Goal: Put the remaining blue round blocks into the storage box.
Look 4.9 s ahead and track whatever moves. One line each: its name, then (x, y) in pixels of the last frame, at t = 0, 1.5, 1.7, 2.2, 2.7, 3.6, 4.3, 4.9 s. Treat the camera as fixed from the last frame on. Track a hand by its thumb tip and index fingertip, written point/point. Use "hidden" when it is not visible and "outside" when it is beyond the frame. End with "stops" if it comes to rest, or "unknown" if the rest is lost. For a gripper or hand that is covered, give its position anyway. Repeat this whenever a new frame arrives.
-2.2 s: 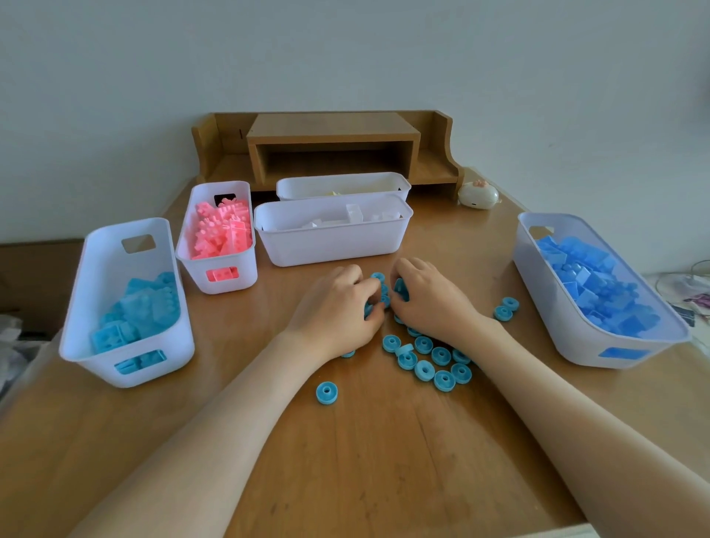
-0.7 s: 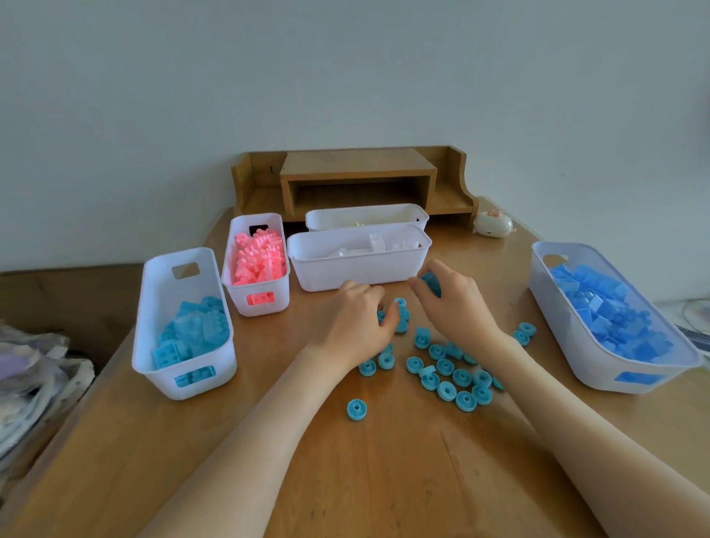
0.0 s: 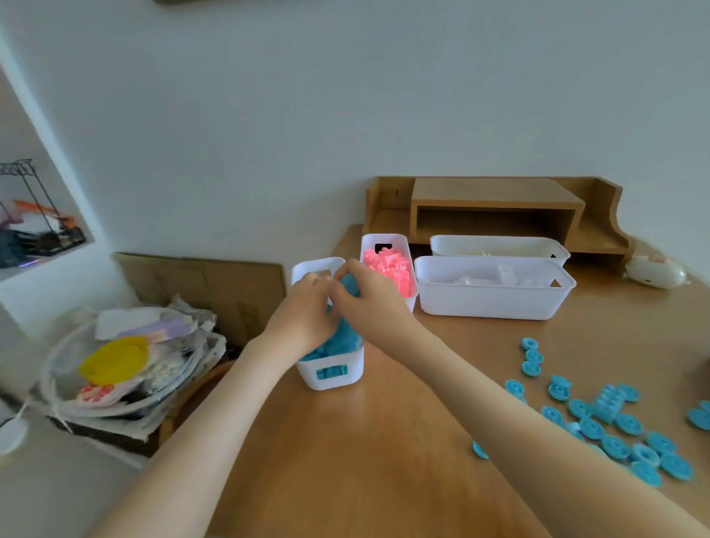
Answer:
handful of blue round blocks: hidden hidden hidden (537, 425) (527, 423) (531, 422) (446, 316) (333, 298)
handful of blue round blocks: hidden hidden hidden (585, 415) (587, 425) (589, 426) (539, 376) (366, 274)
left hand: (333, 294)/(337, 304) (550, 428)/(527, 334) (560, 443)/(533, 359) (566, 427)/(535, 403) (553, 415)/(512, 412) (557, 419)/(524, 404) (466, 308)/(444, 322) (330, 280)/(332, 270)
right hand: (330, 277)/(333, 280) (585, 410)/(581, 358) (599, 451)/(596, 381) (570, 411)/(573, 393) (551, 407)/(584, 407) (555, 407)/(586, 412) (523, 374)/(533, 354) (346, 266)/(355, 253)

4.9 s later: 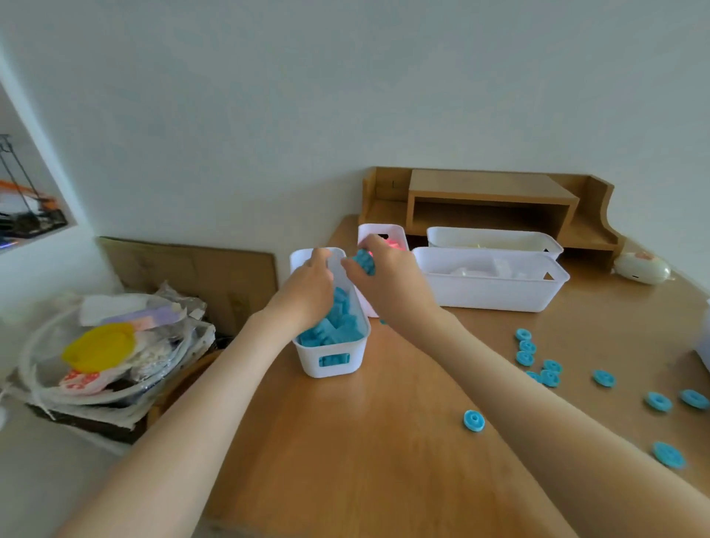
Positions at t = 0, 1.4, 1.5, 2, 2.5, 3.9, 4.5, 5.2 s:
handful of blue round blocks: hidden (536, 376) (536, 376) (546, 377) (534, 382) (332, 277) (314, 275) hidden
handful of blue round blocks: hidden (594, 371) (593, 376) (594, 392) (605, 426) (378, 281) (326, 278) hidden
left hand: (327, 267)/(329, 257) (568, 393)/(551, 333) (571, 383)/(556, 329) (555, 379)/(556, 370) (553, 372)/(529, 371) (331, 266)/(325, 274) (311, 272)/(328, 272) (504, 359)/(501, 313)
right hand: (346, 253)/(355, 240) (577, 362)/(589, 348) (571, 363)/(572, 343) (578, 366)/(572, 368) (582, 418)/(574, 392) (390, 282)/(381, 265) (333, 268)/(334, 264) (504, 344)/(485, 327)

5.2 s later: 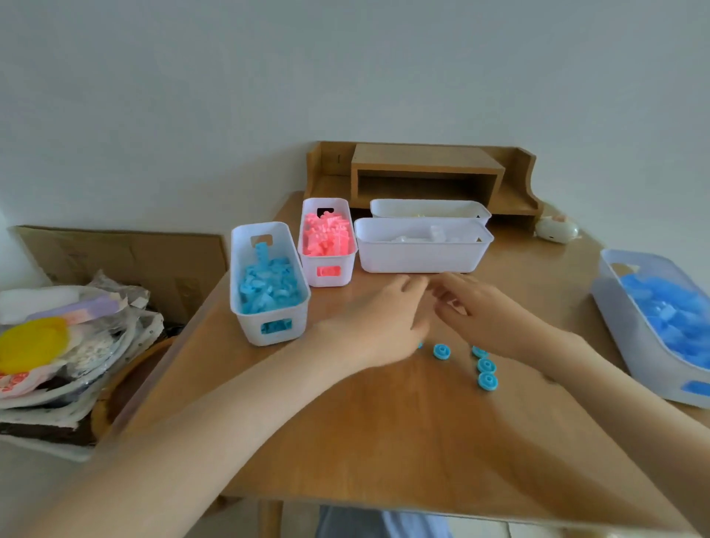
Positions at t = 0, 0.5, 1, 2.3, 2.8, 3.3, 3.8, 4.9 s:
handful of blue round blocks: hidden (490, 353) (479, 355) hidden hidden (320, 263) (226, 244) hidden
blue round block: hidden hidden hidden (434, 421) (389, 353) (348, 290) (251, 269) hidden
left hand: (433, 312)/(432, 272) (504, 361)/(489, 335) (496, 344)/(469, 345) (385, 293)/(372, 302) (358, 301)/(344, 310) (311, 248)/(305, 267) (206, 224)/(224, 248) (279, 242)/(282, 251)
right hand: (435, 300)/(419, 287) (499, 351)/(481, 322) (498, 339)/(515, 346) (385, 370)/(386, 367) (376, 400)/(396, 403) (333, 229)/(339, 242) (252, 258)/(247, 255) (288, 255)/(271, 230)

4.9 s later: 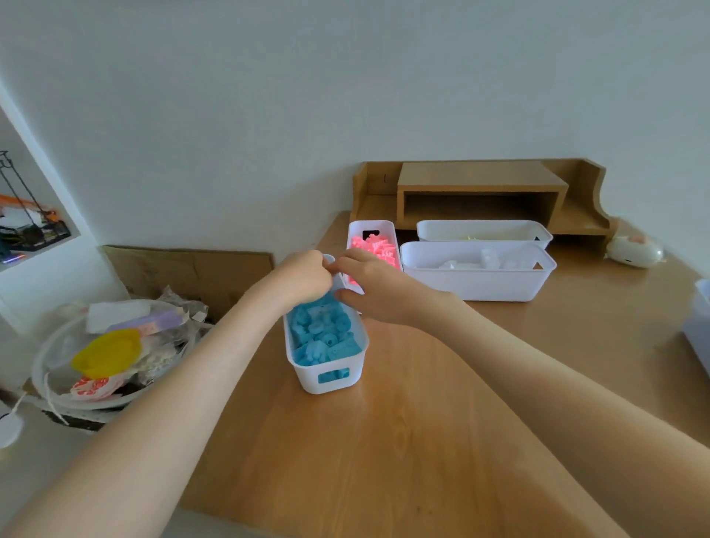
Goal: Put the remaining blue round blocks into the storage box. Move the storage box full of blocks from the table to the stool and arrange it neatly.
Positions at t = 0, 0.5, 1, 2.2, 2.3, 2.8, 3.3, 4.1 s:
white storage box of teal blocks: (325, 329) (325, 329) (325, 329) (325, 329) (325, 329) (325, 329) (325, 329) (309, 325)
small white figurine: (635, 251) (635, 251) (651, 249) (577, 215) (576, 212) (569, 198) (572, 211) (572, 211)
left hand: (326, 270)/(328, 278) (493, 220)/(489, 221) (562, 221)/(558, 225) (511, 197)/(503, 188) (506, 203)/(502, 205) (490, 211)/(489, 221) (408, 246)/(399, 240) (277, 336)/(286, 309)
right hand: (334, 285)/(318, 259) (496, 227)/(493, 207) (597, 252)/(613, 228) (569, 210)/(600, 202) (565, 212)/(599, 202) (551, 213)/(564, 191) (409, 258)/(403, 252) (334, 335)/(327, 332)

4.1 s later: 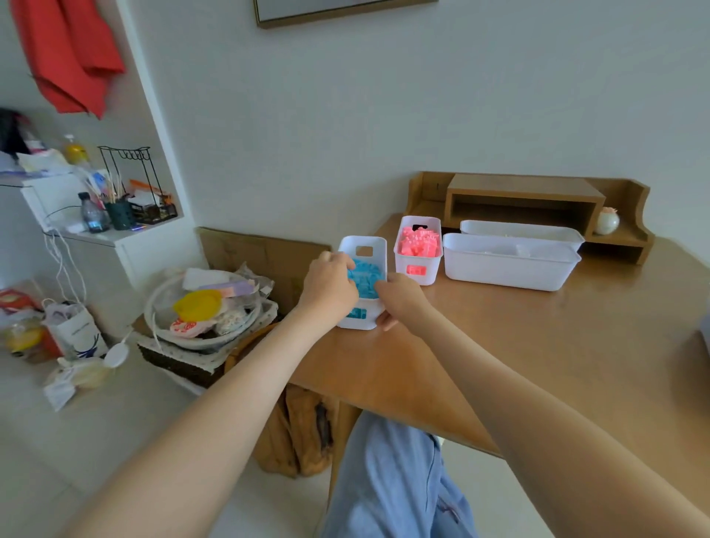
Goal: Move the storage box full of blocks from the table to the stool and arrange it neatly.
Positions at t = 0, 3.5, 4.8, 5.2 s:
white storage box of teal blocks: (362, 282) (241, 359) stops
white storage box of pink blocks: (418, 249) (420, 244) (229, 283) (199, 318)
left hand: (341, 275)/(348, 259) (353, 259)/(357, 251) (203, 298)/(212, 306) (185, 341)/(201, 344)
right hand: (381, 284)/(376, 285) (386, 257)/(391, 241) (206, 312)/(203, 307) (184, 350)/(185, 334)

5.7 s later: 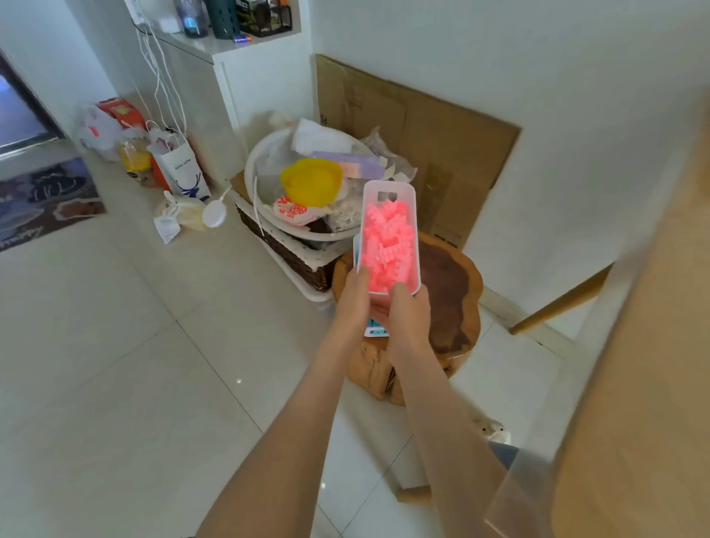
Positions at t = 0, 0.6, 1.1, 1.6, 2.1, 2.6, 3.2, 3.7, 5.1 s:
white storage box of teal blocks: (374, 324) (376, 281) (351, 278) (352, 278) (355, 313) stops
white storage box of pink blocks: (389, 241) (439, 281) (396, 288) (398, 289) (402, 316) stops
white storage box of white blocks: outside outside outside outside outside outside outside outside (352, 195)
left hand: (368, 264)/(376, 266) (377, 321)/(376, 314) (351, 321)/(354, 315) (368, 323)/(371, 302) (358, 289)/(366, 284) outside outside outside (309, 225)/(307, 223)
right hand: (394, 288)/(403, 273) (449, 315)/(455, 309) (412, 321)/(406, 325) (400, 319)/(441, 312) (342, 288)/(331, 285) outside outside outside (325, 250)/(329, 230)

